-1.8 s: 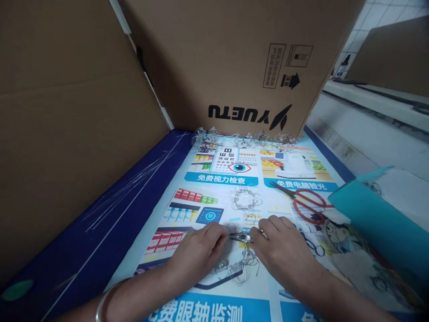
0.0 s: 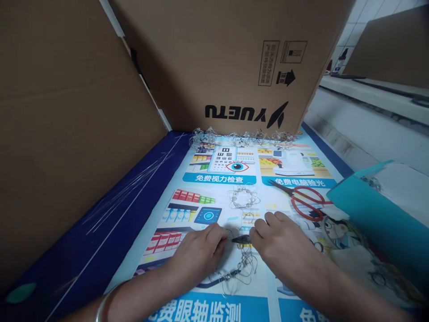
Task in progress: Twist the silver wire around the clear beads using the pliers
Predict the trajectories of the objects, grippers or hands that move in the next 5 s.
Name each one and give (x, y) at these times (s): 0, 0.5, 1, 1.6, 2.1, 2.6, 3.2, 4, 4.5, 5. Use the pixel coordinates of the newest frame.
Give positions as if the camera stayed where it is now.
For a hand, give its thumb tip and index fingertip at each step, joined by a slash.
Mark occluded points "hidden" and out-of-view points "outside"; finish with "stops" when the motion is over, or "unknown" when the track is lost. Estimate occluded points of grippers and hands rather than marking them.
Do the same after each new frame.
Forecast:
yellow-handled pliers: (247, 240) (247, 241) (248, 246) (245, 242) (242, 241) (242, 241) (243, 241) (246, 236) (249, 232) (276, 252)
silver wire ring with clear beads: (233, 265) (234, 267) (232, 269) (227, 261) (226, 260) (226, 260) (226, 261) (224, 256) (224, 253) (224, 251)
left hand: (219, 239)/(221, 242) (224, 240)/(226, 243) (221, 249)/(227, 252) (221, 238)/(222, 244) (221, 237)/(221, 243) (220, 237)/(220, 244) (217, 240)/(219, 246) (213, 236)/(219, 238) stops
right hand: (264, 243)/(260, 244) (266, 245)/(262, 248) (265, 249)/(262, 252) (260, 245)/(259, 247) (259, 244)/(251, 241) (259, 243)/(253, 240) (255, 246)/(252, 242) (260, 238)/(254, 231) (260, 235)/(257, 230) (284, 257)/(288, 255)

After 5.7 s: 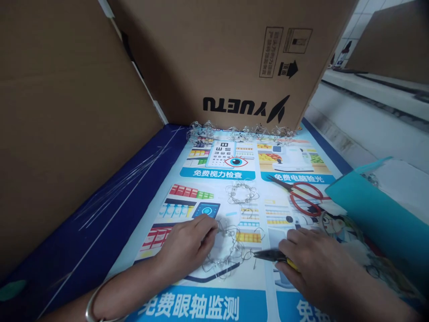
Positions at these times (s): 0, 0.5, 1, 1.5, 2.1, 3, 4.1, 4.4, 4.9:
yellow-handled pliers: (276, 256) (274, 256) (274, 255) (274, 254) (275, 236) (267, 221) (251, 251) (250, 252) (251, 242)
silver wire ring with clear beads: (223, 247) (223, 245) (219, 240) (219, 238) (219, 239) (219, 239) (216, 241) (215, 243) (215, 246)
left hand: (212, 231)/(216, 232) (212, 229)/(215, 231) (209, 223)/(210, 225) (209, 225)/(210, 226) (209, 224)/(211, 226) (210, 224)/(211, 225) (218, 250)/(232, 246) (222, 244)/(230, 248) (203, 238)/(217, 230)
right hand: (282, 261)/(285, 258) (283, 261)/(285, 262) (280, 261)/(280, 257) (280, 258)/(282, 255) (280, 238)/(282, 238) (271, 225)/(274, 223) (252, 260)/(259, 271) (254, 258)/(250, 252) (252, 251)/(253, 254)

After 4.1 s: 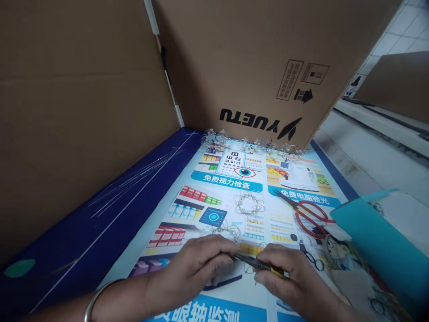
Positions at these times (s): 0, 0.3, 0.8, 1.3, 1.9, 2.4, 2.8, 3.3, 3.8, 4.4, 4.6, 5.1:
yellow-handled pliers: (257, 264) (256, 265) (258, 255) (254, 257) (261, 238) (257, 231) (252, 232) (251, 232) (250, 235) (254, 244) stops
left hand: (227, 258)/(240, 256) (231, 252)/(237, 257) (213, 244)/(230, 238) (217, 246)/(231, 239) (207, 218)/(214, 226) (212, 229)/(222, 228) (209, 232)/(221, 229) (214, 231)/(222, 228) (210, 236)/(218, 231) (212, 240)/(220, 237) (212, 238)/(220, 237) (208, 239)/(217, 238)
right hand: (258, 273)/(264, 286) (259, 272)/(256, 265) (259, 264)/(258, 268) (250, 263)/(253, 272) (270, 246)/(267, 236) (263, 236)/(261, 225) (258, 236)/(255, 226) (258, 236)/(256, 227) (257, 239)/(253, 229) (263, 250)/(257, 240) (263, 249)/(258, 239) (262, 246)/(258, 237)

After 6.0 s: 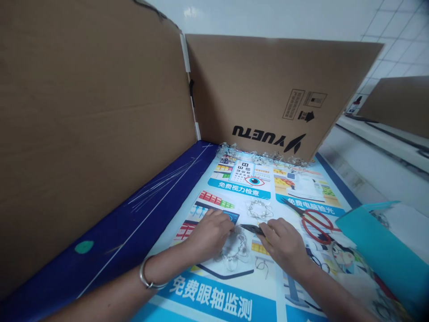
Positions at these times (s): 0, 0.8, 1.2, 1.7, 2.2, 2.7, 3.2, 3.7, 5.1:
left hand: (228, 230)/(233, 234) (230, 232)/(237, 236) (225, 234)/(233, 235) (227, 234)/(236, 234) (227, 233)/(232, 235) (231, 237)/(237, 234) (230, 236)/(233, 236) (226, 236)/(232, 235) (217, 241)/(232, 237)

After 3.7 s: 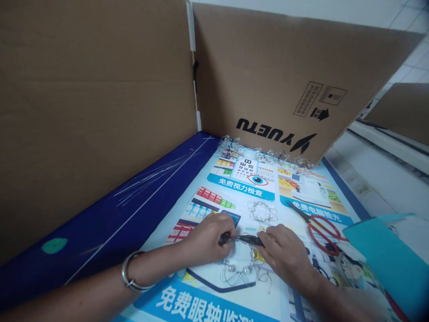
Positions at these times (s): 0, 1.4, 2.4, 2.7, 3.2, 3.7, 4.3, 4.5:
yellow-handled pliers: (256, 241) (255, 242) (263, 255) (261, 255) (259, 258) (256, 258) stops
left hand: (225, 241)/(232, 240) (216, 247)/(233, 243) (222, 265)/(231, 252) (221, 264)/(233, 247) (218, 255)/(228, 247) (216, 254)/(227, 248) (233, 257)/(237, 248) (235, 254)/(233, 257)
right hand: (260, 245)/(259, 237) (260, 246)/(258, 239) (268, 259)/(273, 262) (266, 260)/(268, 261) (265, 262)/(266, 263) stops

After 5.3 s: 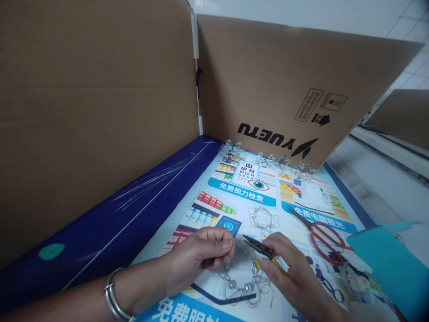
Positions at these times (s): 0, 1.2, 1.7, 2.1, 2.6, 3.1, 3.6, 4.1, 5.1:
yellow-handled pliers: (263, 250) (261, 260) (260, 260) (259, 260) (258, 257) (259, 257) (258, 257) stops
left hand: (235, 243)/(228, 258) (217, 264)/(230, 259) (234, 266)/(237, 252) (224, 270)/(240, 254) (231, 270)/(234, 257) (227, 263)/(237, 258) (226, 261)/(236, 255) (225, 257)/(230, 253) (226, 257)/(233, 256)
right hand: (265, 261)/(262, 251) (264, 266)/(266, 267) (262, 266)/(265, 265) (261, 265)/(262, 264) (260, 264)/(260, 260) (260, 263)/(260, 259) (260, 264)/(261, 261) (256, 262)/(255, 258) (258, 261)/(256, 255)

